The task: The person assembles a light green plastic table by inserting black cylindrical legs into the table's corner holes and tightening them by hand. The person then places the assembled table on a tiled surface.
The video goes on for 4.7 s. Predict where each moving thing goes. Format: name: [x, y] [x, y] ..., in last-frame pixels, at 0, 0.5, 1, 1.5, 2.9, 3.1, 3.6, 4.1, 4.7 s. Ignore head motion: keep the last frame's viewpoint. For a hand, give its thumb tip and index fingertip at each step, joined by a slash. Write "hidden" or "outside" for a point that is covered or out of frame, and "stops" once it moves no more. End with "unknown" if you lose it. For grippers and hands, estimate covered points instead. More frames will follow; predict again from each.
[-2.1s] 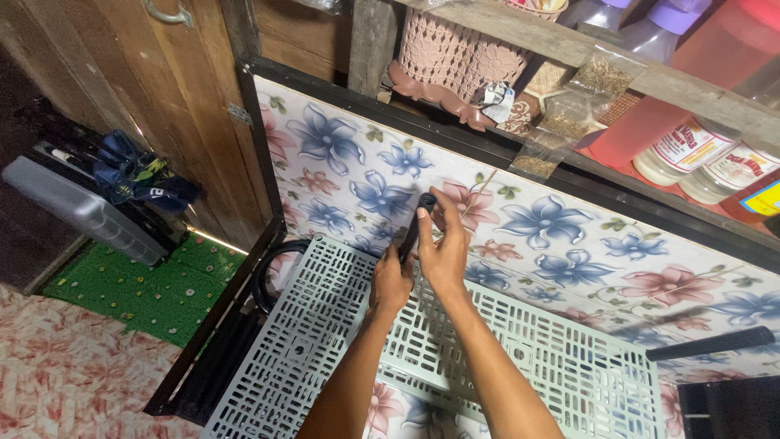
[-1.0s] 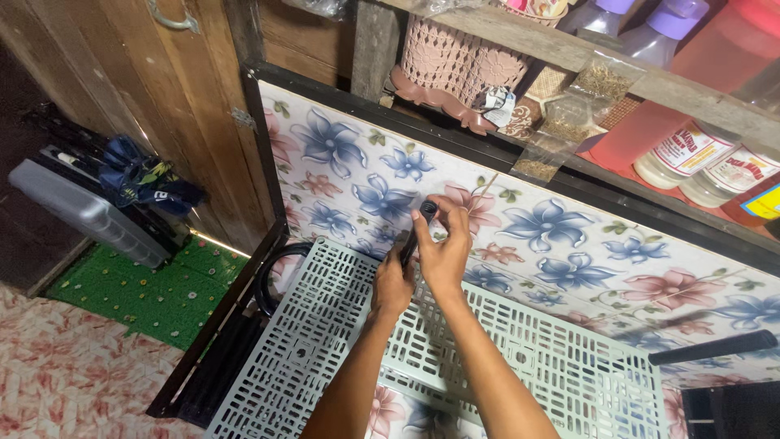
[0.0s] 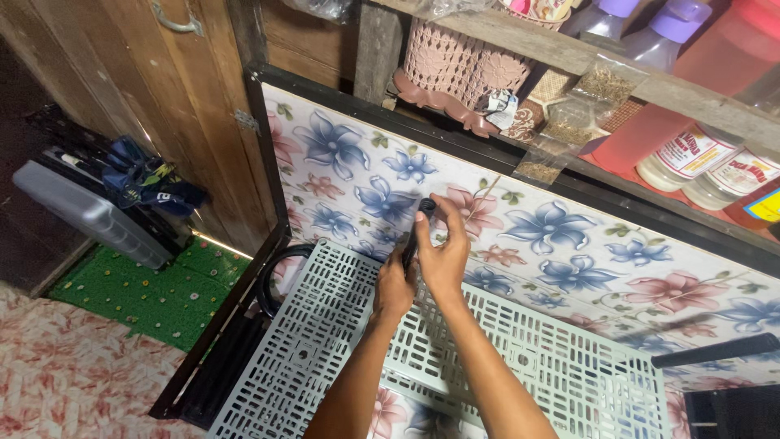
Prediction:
right hand: [420, 216]/[433, 198] [426, 216]/[437, 196] [424, 215]/[444, 191] [419, 215]/[436, 197] [426, 215]/[442, 193] [422, 215]/[436, 196] [430, 214]/[443, 193] [428, 214]/[441, 193] [439, 216]/[445, 197]

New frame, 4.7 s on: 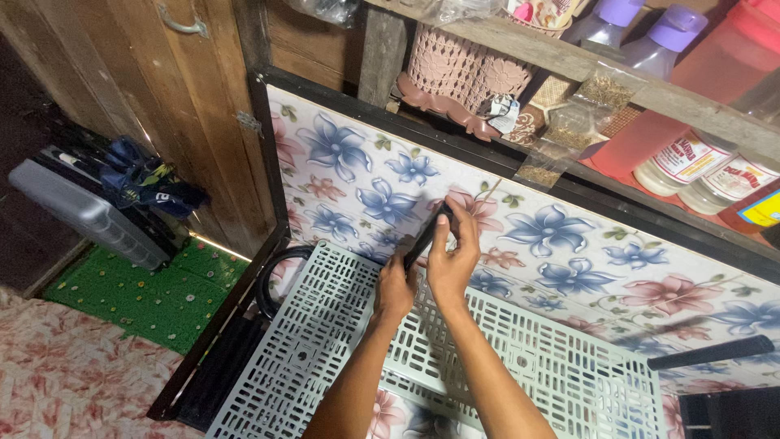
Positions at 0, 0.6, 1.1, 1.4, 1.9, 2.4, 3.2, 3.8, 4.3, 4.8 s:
black cylindrical leg: [424, 238] [363, 255] [271, 346] [254, 368] [248, 367] [248, 367] [248, 367] [248, 367] hidden hidden
left hand: [414, 264]/[408, 250] [348, 292]/[332, 267] [260, 398]/[244, 381] [241, 418]/[225, 399] [231, 419]/[214, 404] [355, 381]/[351, 348] [409, 379]/[397, 338] [432, 297]/[418, 263] [553, 358]/[535, 313] [656, 419]/[631, 364]
right hand: [442, 218]/[448, 199] [384, 234]/[387, 214] [295, 314]/[290, 289] [286, 338]/[280, 305] [278, 342]/[276, 315] [363, 357]/[364, 325] outside outside outside outside

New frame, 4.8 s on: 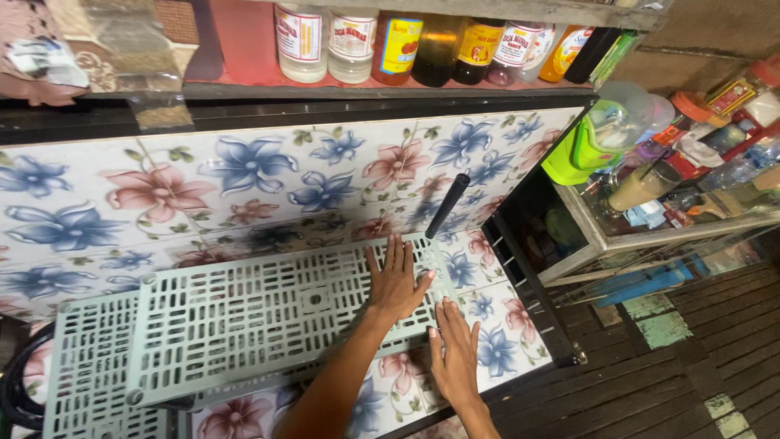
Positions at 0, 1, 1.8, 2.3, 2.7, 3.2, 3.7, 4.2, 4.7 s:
left hand: [432, 273]/[406, 241] [448, 273]/[426, 229] [435, 239]/[429, 221] stops
right hand: [434, 329]/[439, 302] [478, 200]/[462, 190] [450, 181]/[465, 184] [456, 183]/[462, 177] [451, 182]/[464, 182] [452, 184]/[465, 170] stops

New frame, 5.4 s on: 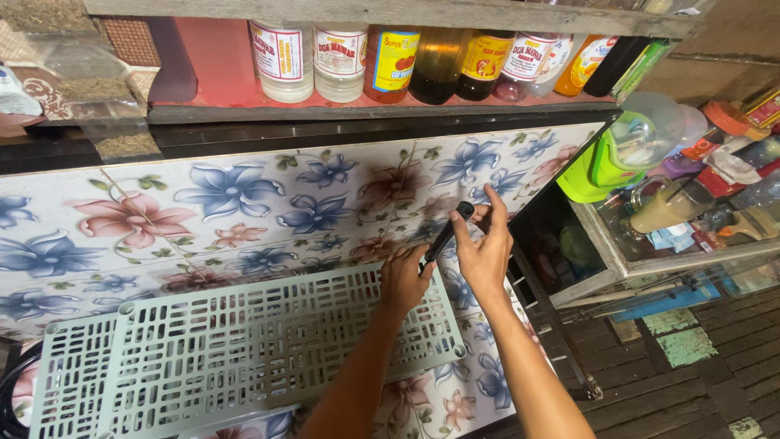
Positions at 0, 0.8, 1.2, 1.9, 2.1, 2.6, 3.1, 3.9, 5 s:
right hand: [454, 214]/[485, 186] [453, 213]/[470, 203] [452, 216]/[459, 196] [451, 215]/[465, 195] [457, 213]/[470, 192] [455, 215]/[470, 197] [449, 216]/[462, 196] [455, 215]/[482, 183] [451, 217]/[465, 196]

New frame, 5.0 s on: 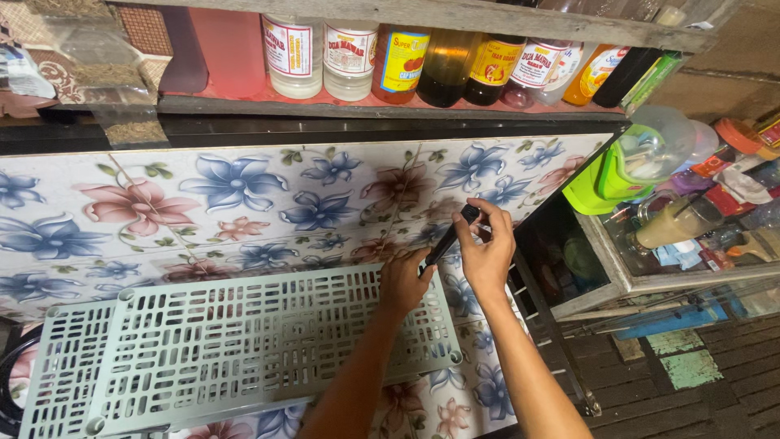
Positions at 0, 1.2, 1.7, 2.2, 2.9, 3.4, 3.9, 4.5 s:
right hand: [455, 218]/[471, 198] [454, 218]/[467, 200] [456, 220]/[463, 198] [460, 218]/[469, 192] [456, 218]/[466, 193] [462, 216]/[470, 190] [462, 219]/[484, 185] [462, 217]/[472, 188]

